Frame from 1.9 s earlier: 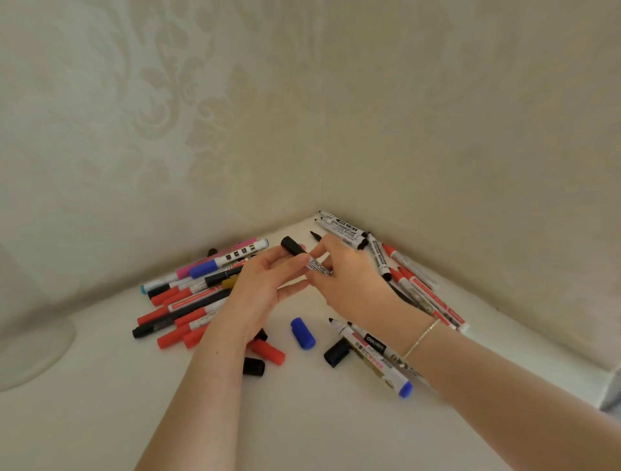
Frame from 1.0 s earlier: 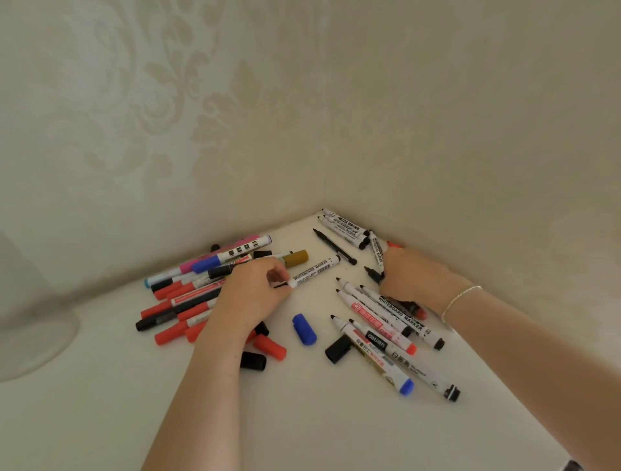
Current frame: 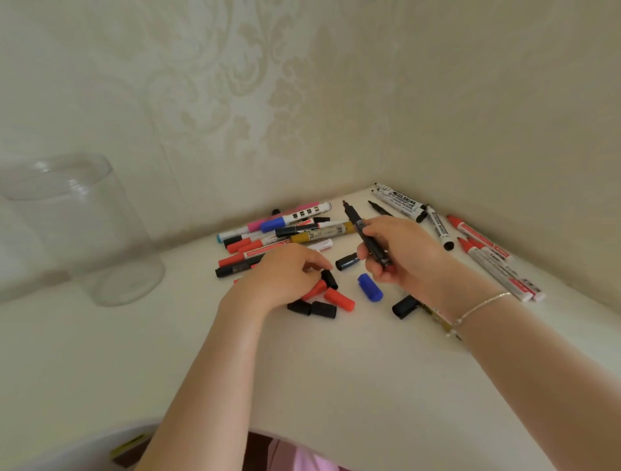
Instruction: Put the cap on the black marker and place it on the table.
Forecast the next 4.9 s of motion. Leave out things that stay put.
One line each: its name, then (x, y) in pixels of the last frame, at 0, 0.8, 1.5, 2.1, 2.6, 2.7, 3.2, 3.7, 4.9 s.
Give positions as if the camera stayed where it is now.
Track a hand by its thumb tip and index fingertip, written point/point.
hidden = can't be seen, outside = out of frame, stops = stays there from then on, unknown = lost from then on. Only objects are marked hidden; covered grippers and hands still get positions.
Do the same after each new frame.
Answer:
black-barreled red marker: (369, 238) (365, 222) (347, 233) (353, 224) (341, 230) (342, 232) (353, 233) (301, 219) hidden
dark red cap: (296, 286) (296, 286) (299, 279) (305, 199) (312, 216) (319, 225) (294, 222) (274, 220) hidden
small black cap: (329, 280) (324, 234) (327, 267) (327, 267) (327, 267) (327, 267) (327, 267) (327, 267) (340, 203)
slim white marker with black tip: (439, 227) (439, 227) (439, 227) (439, 227) (439, 227) (439, 227) (439, 227) (434, 215) (393, 205)
left hand: (316, 269)/(335, 261) (332, 238)/(330, 222) (291, 289)/(290, 279) (306, 211)/(301, 197) (300, 217)/(319, 207) (314, 211)/(326, 215) (348, 217)/(351, 230) (290, 222)/(289, 214) (346, 215)/(339, 199)
right hand: (365, 230)/(353, 232) (362, 215)/(350, 212) (342, 227)/(330, 221) (353, 227)/(334, 204) (342, 237)/(328, 218) (339, 238)/(332, 220) (336, 240)/(345, 232) (440, 231)/(446, 221) (399, 219)/(370, 205)

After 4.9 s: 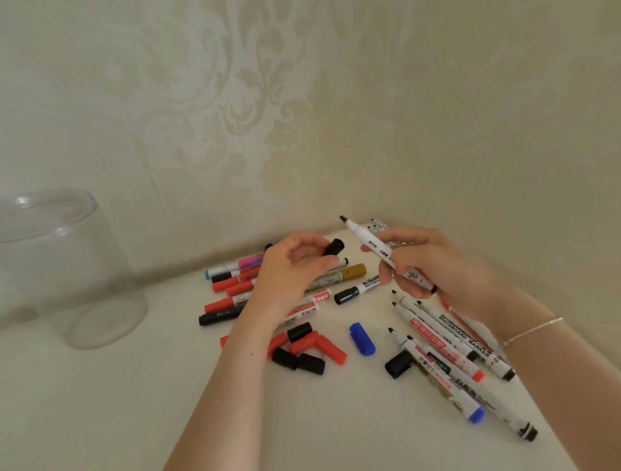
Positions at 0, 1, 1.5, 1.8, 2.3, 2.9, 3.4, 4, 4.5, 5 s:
small black cap: (333, 249) (326, 238) (328, 272) (327, 271) (324, 270) (321, 268) (269, 276) (275, 278) (280, 280) (280, 280)
slim white marker with black tip: (388, 254) (369, 252) (366, 268) (356, 264) (336, 265) (365, 264) (318, 271) (325, 285) stops
thick black whiteboard marker: (468, 340) (468, 340) (468, 340) (468, 340) (468, 340) (468, 340) (468, 340) (478, 349) (441, 290) (427, 256)
wide black cap: (399, 364) (399, 364) (399, 364) (399, 364) (399, 364) (399, 364) (399, 364) (399, 364) (399, 364) (376, 282)
left hand: (339, 261)/(332, 244) (324, 237)/(335, 230) (338, 262)/(351, 272) (340, 249)/(346, 269) (336, 256)/(333, 278) (349, 263)/(353, 273) (281, 278)/(283, 267) (314, 291)/(324, 291) (381, 361)/(375, 351) (387, 287)/(383, 280)
right hand: (394, 270)/(364, 254) (384, 264)/(364, 255) (357, 269)/(344, 261) (343, 258)/(330, 252) (374, 303)/(355, 291) (362, 266)/(363, 270) (445, 322)/(449, 320) (432, 334)/(436, 316) (412, 266)/(421, 273) (415, 256)/(401, 245)

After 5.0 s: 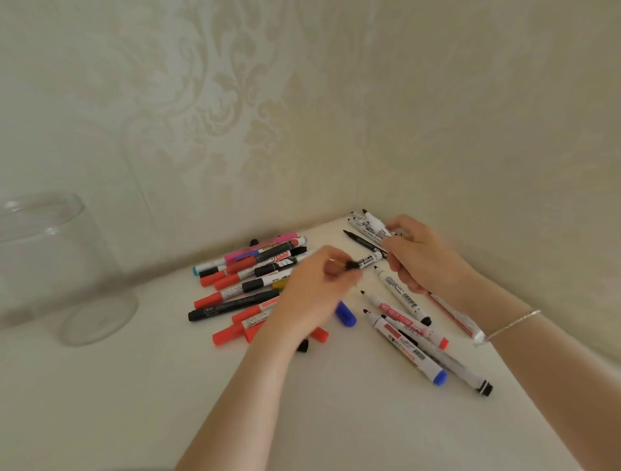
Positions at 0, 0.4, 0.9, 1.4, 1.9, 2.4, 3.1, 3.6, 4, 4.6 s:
thick black whiteboard marker: (390, 236) (362, 247) (364, 243) (366, 260) (353, 264) (323, 247) (295, 268) stops
wide black cap: (350, 265) (322, 234) (321, 238) (332, 252) (305, 251) (279, 251) hidden hidden hidden hidden
red and white marker: hidden hidden hidden hidden hidden hidden (417, 257) (363, 261) (355, 250) (347, 256)
bright red cap: (319, 334) (319, 334) (319, 334) (319, 334) (319, 334) (319, 334) (319, 334) (314, 330) (321, 261) (306, 227)
left hand: (360, 268)/(357, 263) (316, 231)/(328, 226) (331, 244)/(328, 223) (344, 258)/(358, 246) (344, 242)/(336, 271) (312, 249)/(313, 239) (272, 270)/(274, 265) (312, 327)/(317, 314) (325, 267)/(329, 258) (300, 222)/(310, 221)
right hand: (384, 239)/(372, 230) (362, 250)/(334, 226) (366, 245)/(338, 223) (357, 265)/(359, 256) (343, 261)/(348, 259) (418, 272)/(417, 252) (429, 271)/(428, 257) (363, 267)/(353, 250) (357, 252)/(354, 254) (345, 258)/(330, 253)

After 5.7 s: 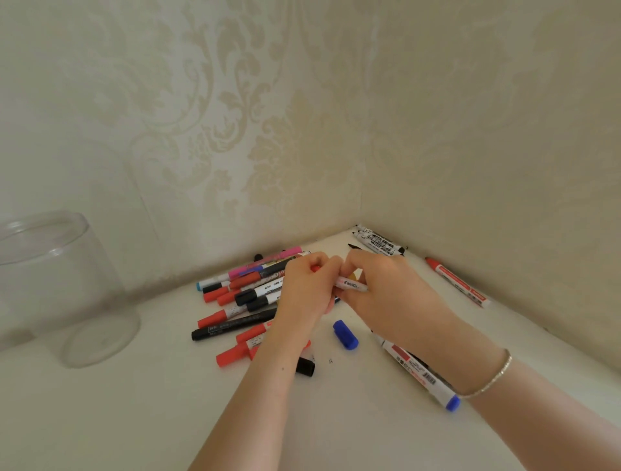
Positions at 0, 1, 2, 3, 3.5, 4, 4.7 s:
red and white marker: (349, 284) (285, 269) (279, 275) hidden hidden hidden hidden
red and white marker: (458, 283) (438, 267) (370, 276) (355, 285) (354, 287) (350, 284) (286, 260)
bright red cap: (317, 269) (255, 273) (247, 286) (247, 286) (247, 286) (247, 286) hidden
bright red cap: (294, 346) (294, 346) (297, 350) (318, 281) (313, 287) (305, 278) (255, 268)
left hand: (335, 267)/(331, 282) (271, 269)/(270, 263) (314, 347)/(307, 339) (333, 291)/(332, 272) (326, 279)/(329, 288) (335, 264)/(332, 287) (271, 266)/(271, 261)
right hand: (340, 281)/(342, 278) (447, 283)/(443, 275) (357, 256)/(350, 258) (343, 286)/(344, 277) (334, 289)/(322, 280) (331, 282)/(336, 284) (437, 304)/(447, 303)

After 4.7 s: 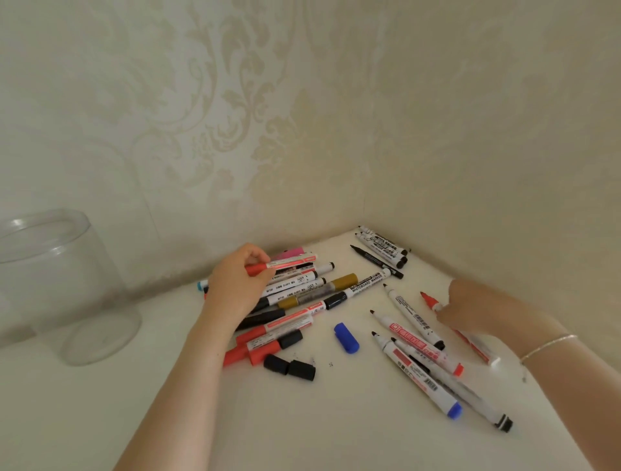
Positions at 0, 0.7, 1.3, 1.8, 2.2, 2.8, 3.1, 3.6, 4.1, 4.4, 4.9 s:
red and white marker: (288, 262) (283, 270) (272, 277) hidden hidden hidden hidden hidden hidden hidden hidden
red and white marker: (461, 328) (354, 294) (314, 295) (332, 295) (329, 283) (322, 288) (323, 292) (308, 292) (321, 295) (277, 269) (281, 280)
bright red cap: (256, 269) (254, 279) (239, 287) hidden hidden hidden hidden hidden hidden hidden hidden
bright red cap: (264, 352) (264, 352) (268, 350) (278, 302) (273, 265) (278, 267) (279, 275) (282, 285) (275, 285) (240, 271) (247, 285)
left hand: (273, 268)/(273, 262) (274, 282)/(280, 278) (259, 362)/(267, 346) (278, 313)/(278, 298) (276, 273)/(277, 239) (276, 262)/(284, 261) (281, 267)/(274, 260) (290, 262)/(293, 281) (309, 273)/(310, 284) (266, 270)/(267, 263) (281, 286)/(288, 285)
right hand: (440, 309)/(450, 308) (338, 290)/(342, 284) (306, 297)/(301, 286) (324, 294)/(316, 291) (323, 284)/(319, 286) (314, 285)/(311, 292) (313, 290)/(310, 291) (289, 292)/(282, 280) (303, 299)/(314, 287) (400, 291)/(396, 281) (403, 328)/(398, 323)

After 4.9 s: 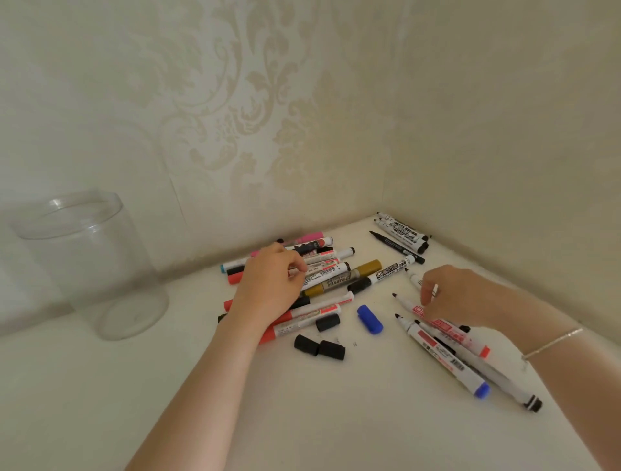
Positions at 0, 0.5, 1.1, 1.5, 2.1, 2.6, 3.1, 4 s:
bright red cap: (272, 266) (278, 279) hidden hidden hidden hidden hidden hidden
white marker with blue end: (442, 356) (445, 356) (458, 267) (429, 257) (415, 269) (410, 254) (408, 269) (379, 260)
blue cap: (370, 320) (376, 315) (359, 249) (361, 251) (368, 270) (361, 260) (361, 284) (351, 279)
left hand: (304, 269)/(311, 268) (393, 314)/(360, 312) (377, 264)/(353, 261) (362, 253)/(365, 247) (372, 270)/(381, 269) (367, 251)/(379, 256) (378, 267)/(378, 283) (356, 247)/(354, 277)
right hand: (427, 310)/(421, 306) (409, 341)/(420, 323) (416, 247)/(425, 249) (398, 256)/(407, 248) (391, 275)/(395, 268) (374, 255)/(375, 250) (380, 278)/(373, 270) (356, 272)/(357, 274)

